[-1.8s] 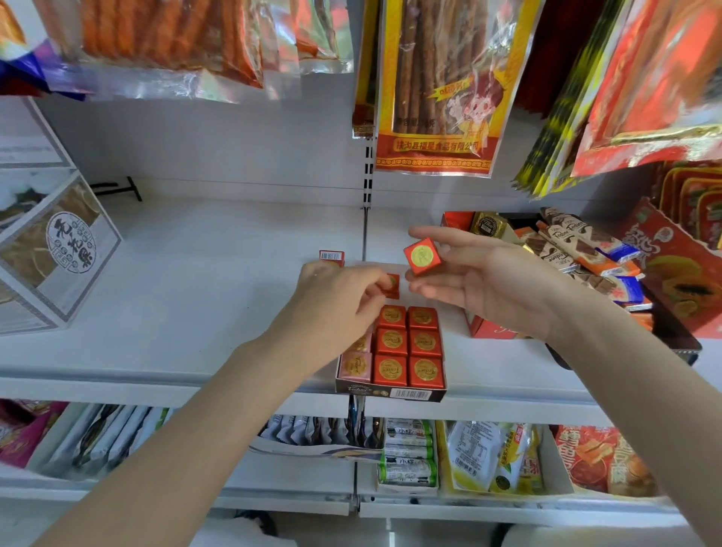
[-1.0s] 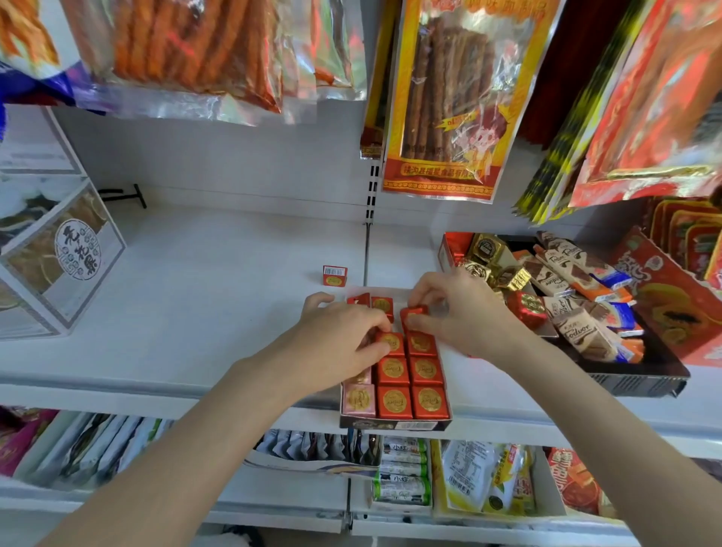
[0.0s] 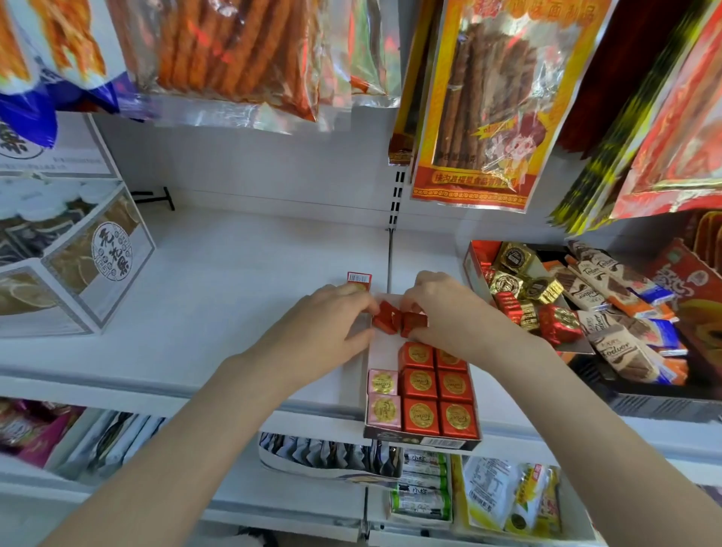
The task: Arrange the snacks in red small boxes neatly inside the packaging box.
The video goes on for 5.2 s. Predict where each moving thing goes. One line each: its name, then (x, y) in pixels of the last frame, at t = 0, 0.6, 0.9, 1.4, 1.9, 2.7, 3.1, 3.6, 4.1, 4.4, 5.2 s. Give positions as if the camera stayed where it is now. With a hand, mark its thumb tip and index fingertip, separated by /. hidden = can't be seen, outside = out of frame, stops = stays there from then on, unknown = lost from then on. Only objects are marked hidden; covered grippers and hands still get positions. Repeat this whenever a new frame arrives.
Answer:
small red cube snack: (414, 324) (450, 298) (454, 319) (450, 317) (446, 301) (449, 333) (443, 305) (444, 337) stops
small red cube snack: (387, 317) (389, 323) (390, 323) (390, 324) (388, 323) (389, 323) (390, 323) (390, 323) (388, 322) (389, 304) (415, 306)
right hand: (403, 321)/(396, 306) (457, 293)/(433, 282) (428, 296)/(441, 302) (442, 316)/(423, 309) (438, 313)/(434, 293) (453, 326)/(417, 322) (433, 303)/(437, 286) (421, 314)/(405, 325) (391, 308)/(386, 301) (386, 299)/(381, 289) (411, 304)/(408, 286)

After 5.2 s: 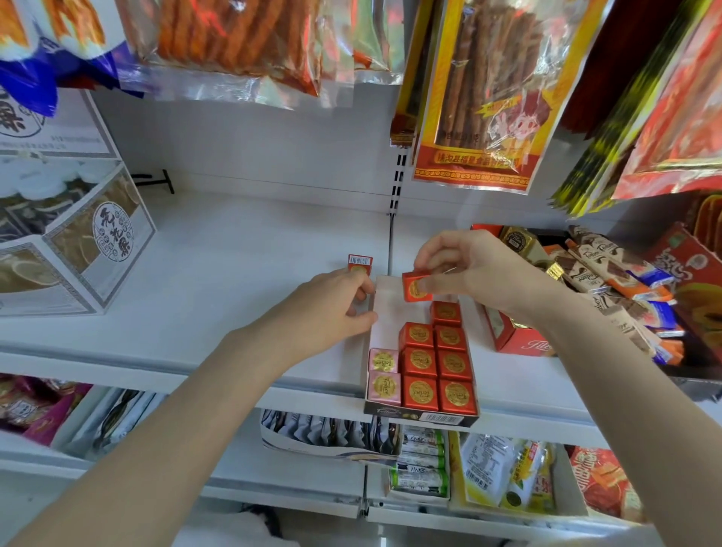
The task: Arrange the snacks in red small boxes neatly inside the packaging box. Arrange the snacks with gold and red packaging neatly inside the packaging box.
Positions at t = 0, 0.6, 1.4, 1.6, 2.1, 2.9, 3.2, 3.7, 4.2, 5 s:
white and black cardboard tray: (420, 358) (420, 358) (420, 358) (420, 358) (420, 358) (420, 358) (420, 358) (413, 347) (340, 270) (328, 256)
small red cube snack: (416, 286) (412, 313) (414, 315) (414, 315) hidden hidden hidden hidden hidden hidden
small red cube snack: (360, 264) (360, 264) (394, 250) (425, 275) (415, 308) (342, 235) stops
left hand: (383, 312)/(381, 288) (384, 312)/(381, 286) (359, 297)/(358, 279) (386, 310)/(384, 295) (388, 324)/(390, 316) (407, 325)/(408, 328) (385, 297)/(399, 289) (403, 406)/(389, 286) (320, 307)/(294, 237) (488, 283)/(464, 255)
right hand: (412, 285)/(409, 267) (405, 311)/(404, 299) (388, 247)/(390, 232) (431, 273)/(416, 258) (414, 301)/(407, 292) (469, 298)/(437, 300) (500, 299)/(469, 286) (440, 414)/(451, 292) (353, 306)/(380, 233) (576, 323)/(566, 295)

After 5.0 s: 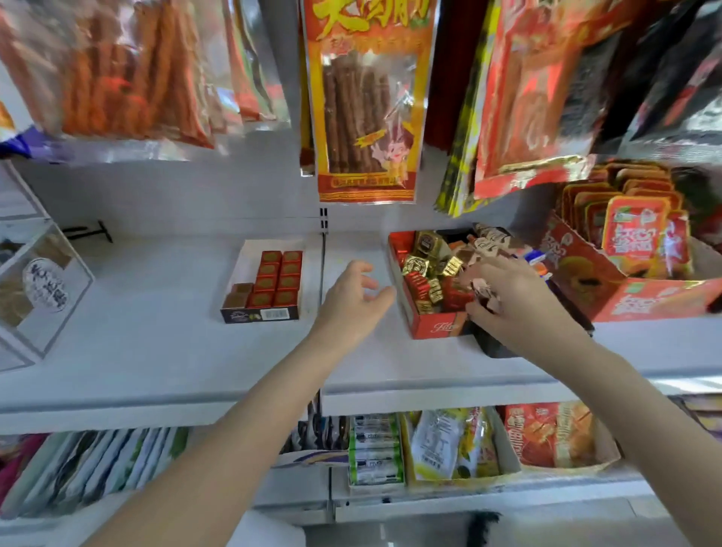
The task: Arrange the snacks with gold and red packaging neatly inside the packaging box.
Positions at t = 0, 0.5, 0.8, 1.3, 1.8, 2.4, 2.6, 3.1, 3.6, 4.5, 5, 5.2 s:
red cardboard candy box: (429, 286) (428, 293) (384, 321) (357, 328) stops
gold foil chocolate: hidden hidden hidden (343, 331) (343, 331) (343, 331) (343, 331) (356, 337) (371, 356) hidden hidden hidden
gold foil chocolate: hidden hidden hidden hidden hidden hidden hidden hidden (361, 312) (371, 346) (375, 352) (375, 351)
red foil chocolate: (454, 294) (454, 294) (454, 294) (380, 316) (389, 297) (355, 290) (342, 282) (340, 277) stops
red foil chocolate: hidden hidden hidden hidden (361, 306) (326, 286) (316, 296) (317, 293) stops
left hand: (393, 281)/(376, 260) (412, 297)/(393, 263) (359, 325)/(347, 284) (335, 306)/(333, 282) (369, 314)/(372, 285) (326, 277)/(333, 259) (332, 290)/(341, 259) stops
right hand: (469, 303)/(459, 281) (481, 302)/(471, 286) (409, 330)/(405, 299) (365, 335)/(362, 305) (375, 321)/(371, 298) (347, 301)/(352, 276) (360, 292)/(344, 264) (361, 318)/(352, 314) (365, 291)/(357, 293) (336, 350)/(348, 336) (352, 337)/(349, 336) (309, 349)/(340, 340)

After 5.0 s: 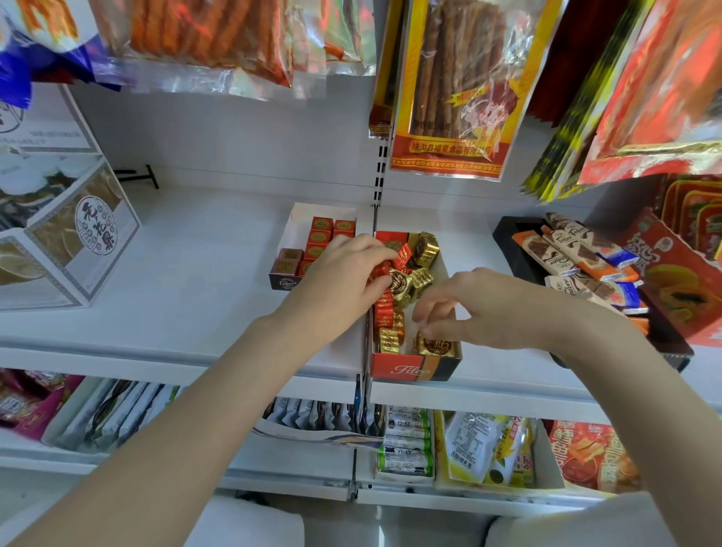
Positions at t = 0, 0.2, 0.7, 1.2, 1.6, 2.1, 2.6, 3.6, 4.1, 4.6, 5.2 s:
gold foil chocolate: (389, 339) (391, 340) (433, 283) (427, 320) (427, 321) (427, 321) hidden hidden hidden hidden hidden
gold foil chocolate: hidden hidden hidden (418, 283) (415, 287) (431, 294) (433, 314) stops
red foil chocolate: (402, 256) (402, 256) (402, 256) (402, 256) (402, 256) (402, 256) (402, 256) (423, 253) (402, 255) (395, 256) (388, 240)
red foil chocolate: (384, 310) (384, 310) (384, 310) (384, 310) (384, 310) (384, 310) (384, 310) (384, 272) (382, 265) (378, 266) (365, 252)
red foil chocolate: (381, 271) (380, 270) (378, 270) (378, 271) (378, 270) (384, 271) (387, 271) hidden hidden (401, 270) (389, 278)
left hand: (393, 269)/(403, 242) (392, 269)/(403, 242) (391, 269)/(401, 244) (391, 269)/(402, 240) (389, 269)/(400, 242) (387, 270)/(398, 242) (390, 269)/(400, 237) (396, 280)/(403, 235) (402, 267)/(400, 231) (397, 259)/(393, 228) (389, 248)/(385, 224)
right hand: (413, 324)/(406, 322) (366, 331)/(397, 326) (434, 266)/(420, 267) (419, 314)/(423, 311) (412, 272)/(415, 271) (432, 303)/(412, 277) (430, 286)/(402, 295) (419, 261)/(439, 239) (429, 272)/(416, 260) (423, 291)/(429, 290) (401, 268)/(390, 271)

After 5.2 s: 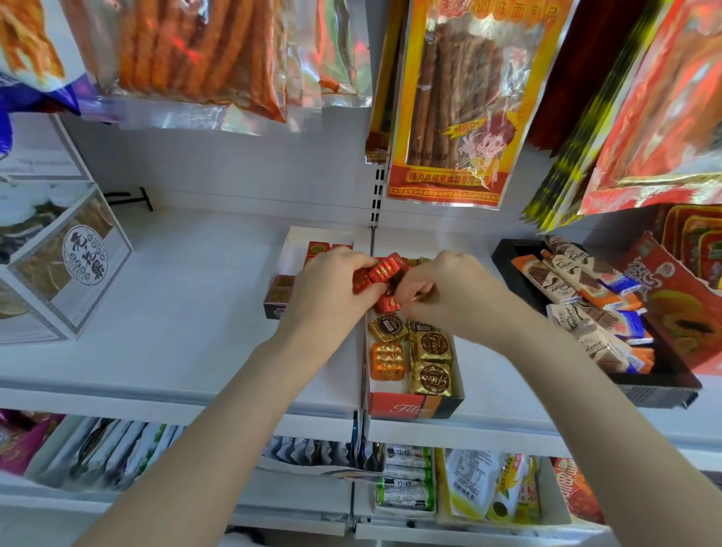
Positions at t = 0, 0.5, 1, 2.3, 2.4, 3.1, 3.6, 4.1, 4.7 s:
gold foil chocolate: (388, 327) (390, 328) (417, 294) (431, 331) (430, 330) (427, 327) stops
orange foil chocolate: (387, 361) (387, 361) (387, 361) (387, 361) (386, 362) (384, 370) (392, 383) (392, 383) hidden
red foil chocolate: (386, 268) (366, 259) (367, 258) (370, 265) (364, 267) (364, 270) (380, 284) (423, 298) (429, 327)
red foil chocolate: (362, 280) (345, 273) (345, 272) (344, 278) (338, 279) (339, 279) (351, 290) (392, 313) (397, 377)
left hand: (387, 279)/(383, 252) (370, 272)/(365, 253) (373, 273)/(368, 256) (372, 283)/(367, 256) (367, 283)/(360, 258) (367, 285)/(360, 256) (380, 297)/(378, 266) (402, 326)/(412, 291) (398, 374)/(416, 345)
right hand: (399, 299)/(388, 301) (388, 337)/(370, 308) (416, 298)/(408, 279) (404, 336)/(388, 344) (379, 369)/(385, 351) (385, 384)/(391, 365) (394, 301)/(399, 277) (418, 312)/(432, 294) (422, 334)/(437, 319)

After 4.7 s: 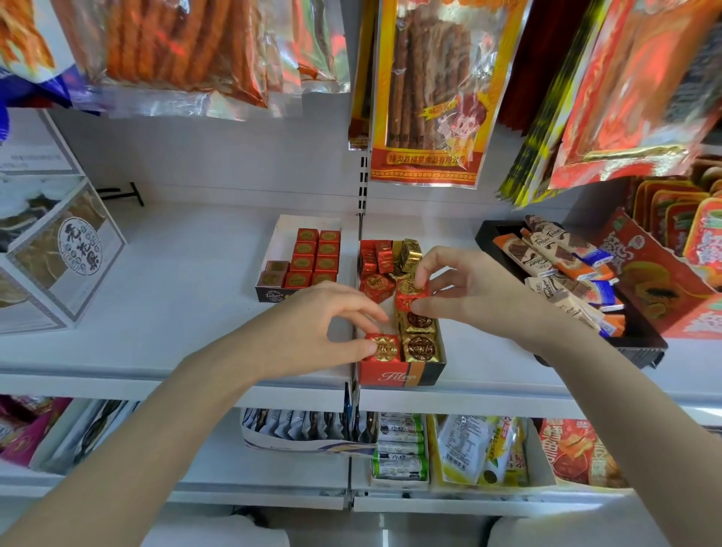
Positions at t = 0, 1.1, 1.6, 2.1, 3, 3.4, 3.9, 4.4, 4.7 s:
red foil chocolate: (410, 295) (371, 311) (368, 318) (374, 319) stops
red foil chocolate: (385, 258) (385, 258) (385, 258) (385, 258) (385, 258) (385, 258) (383, 257) (379, 250) (377, 297)
left hand: (383, 343)/(400, 317) (343, 307)/(366, 294) (344, 309)/(366, 297) (341, 308)/(365, 296) (345, 305)/(366, 296) (364, 307)/(374, 292) (354, 308)/(374, 303) (367, 309)/(379, 305) (362, 308)/(378, 296)
right hand: (405, 306)/(418, 291) (368, 317)/(363, 297) (368, 326)/(375, 311) (363, 278)/(376, 269) (378, 307)/(365, 296) (389, 305)/(365, 295) (387, 259)/(377, 235) (385, 260)/(375, 240) (372, 303)/(376, 294)

